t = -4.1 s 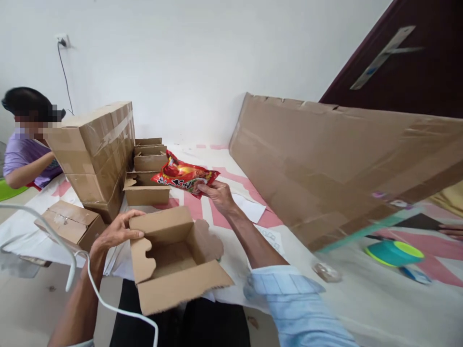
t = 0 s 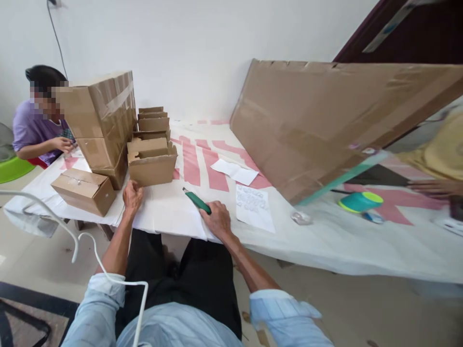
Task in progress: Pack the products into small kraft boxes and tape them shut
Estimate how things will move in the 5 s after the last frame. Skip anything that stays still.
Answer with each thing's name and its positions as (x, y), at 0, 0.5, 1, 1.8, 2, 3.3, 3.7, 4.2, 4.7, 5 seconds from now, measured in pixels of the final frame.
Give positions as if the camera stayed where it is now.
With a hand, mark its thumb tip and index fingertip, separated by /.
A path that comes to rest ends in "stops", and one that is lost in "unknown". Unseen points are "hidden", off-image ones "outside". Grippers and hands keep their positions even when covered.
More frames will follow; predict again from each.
green utility knife: (198, 201) (198, 199) (198, 205) (197, 207) (197, 206) hidden (201, 220) stops
small kraft box with clear tape: (84, 191) (84, 191) (84, 191) (84, 191) (84, 191) (164, 205) (170, 207) (170, 212) stops
right hand: (202, 209)/(203, 207) (202, 208)/(203, 206) (201, 213)/(204, 209) (202, 213)/(204, 210) (202, 212)/(204, 209) (201, 199)/(189, 196) (214, 190)/(206, 194) (162, 200)/(165, 202) (164, 200)/(167, 206) (164, 200)/(167, 205)

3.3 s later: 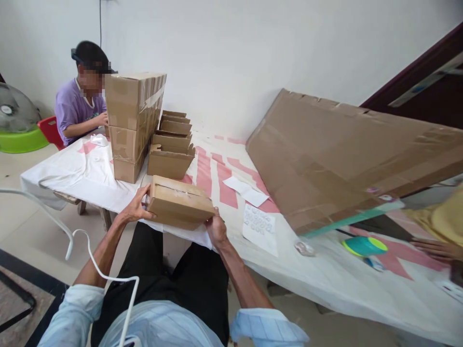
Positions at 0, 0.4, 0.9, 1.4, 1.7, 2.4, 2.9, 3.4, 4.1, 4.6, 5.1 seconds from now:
small kraft box with clear tape: (179, 202) (188, 205) (191, 209) (191, 209) (191, 210) (192, 209) (193, 207) (175, 198) (164, 192) (155, 197) (172, 200)
left hand: (156, 217)/(154, 182) (172, 225)/(164, 185) (192, 224)/(181, 183) stops
right hand: (215, 205)/(201, 201) (230, 199)/(219, 202) (181, 197)/(183, 199) (183, 197)/(184, 204) (183, 197)/(184, 203) (184, 201)/(188, 206) (185, 191)/(187, 197) (283, 213)/(284, 217) (276, 226)/(275, 228) (276, 229)/(271, 228) (273, 234)/(271, 236)

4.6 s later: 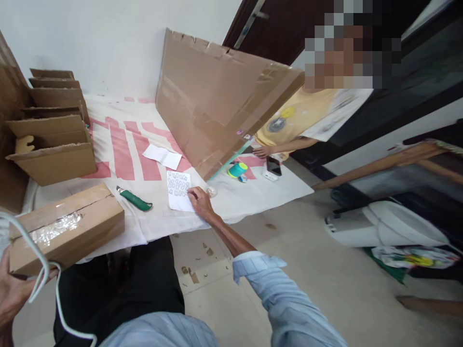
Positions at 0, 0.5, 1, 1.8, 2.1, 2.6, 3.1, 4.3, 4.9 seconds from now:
small kraft box with clear tape: (67, 229) (83, 227) (104, 227) (106, 225) (97, 232) (98, 236) (99, 237) (103, 230) (80, 236)
left hand: (59, 260)/(33, 237) (71, 260)/(44, 231) (100, 262)/(66, 223) (111, 248)/(82, 220) (113, 246)/(83, 218) (113, 250)/(84, 219) (113, 252)/(85, 220) (108, 253)/(79, 223) (47, 271)/(19, 222)
right hand: (190, 195)/(187, 195) (190, 199)/(189, 201) (188, 203)/(189, 203) (123, 225)/(116, 224) (87, 233)/(91, 232) (90, 234)/(95, 235) (89, 238)/(97, 238) (85, 224)/(82, 230) (147, 210)/(142, 205)

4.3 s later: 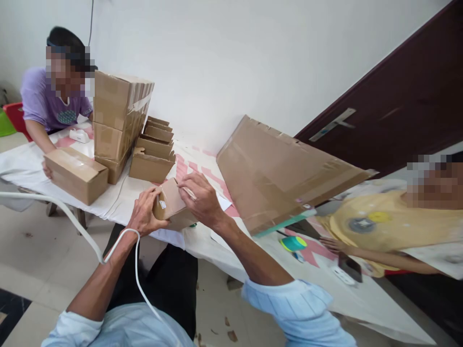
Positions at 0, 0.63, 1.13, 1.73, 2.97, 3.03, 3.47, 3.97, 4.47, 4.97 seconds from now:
green utility knife: (193, 225) (193, 225) (193, 225) (193, 225) (193, 214) (190, 214) (197, 215) (188, 207) (175, 195) (173, 196)
small kraft box with clear tape: (174, 204) (156, 202) (159, 203) (156, 204) (167, 215) (167, 215) (167, 218) stops
left hand: (167, 223)/(164, 192) (138, 207)/(131, 177) (125, 200)/(127, 176) (124, 203)/(124, 181) (147, 221)/(140, 198) (147, 220)/(141, 198) (146, 225)/(144, 199) stops
right hand: (180, 188)/(175, 191) (207, 209)/(201, 207) (193, 217)/(189, 212) (188, 217)/(187, 212) (189, 212)/(187, 211) (186, 214)/(184, 213) (197, 212)/(196, 211) unknown

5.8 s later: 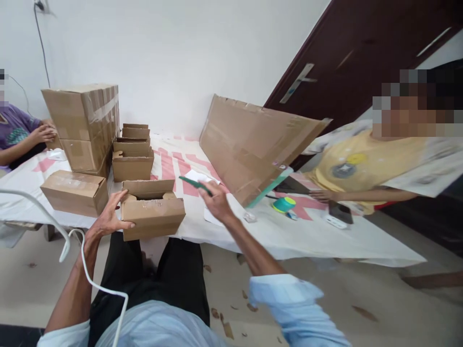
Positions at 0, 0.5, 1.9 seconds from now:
green utility knife: (195, 184) hidden (182, 211)
small kraft box with clear tape: (152, 211) (146, 202) (145, 204)
left hand: (134, 224)/(129, 192) (131, 216)/(122, 182) (128, 225)/(121, 185)
right hand: (198, 189)/(193, 185) (168, 194)/(163, 189) (146, 208)/(136, 202)

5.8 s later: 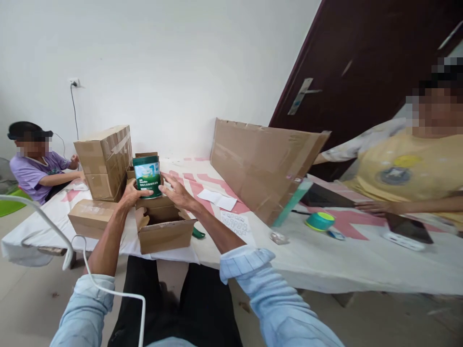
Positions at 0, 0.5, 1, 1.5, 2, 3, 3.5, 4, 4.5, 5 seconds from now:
small kraft box with clear tape: (165, 227) (165, 225) (183, 236) (193, 237) (195, 228) (196, 223) (192, 193) (151, 179) (147, 183) (148, 181)
green canister: (148, 177) (156, 171) (163, 167) (173, 175) (170, 173) (162, 169) (159, 167) hidden hidden hidden
right hand: (158, 187)/(160, 172) (172, 205)/(170, 202) (201, 215)/(201, 225) (212, 214)/(207, 226) (216, 216)/(212, 228) (213, 223)/(226, 242) (208, 185)/(218, 201) (167, 165)/(168, 172) (184, 194)/(182, 198) (193, 236)/(195, 234)

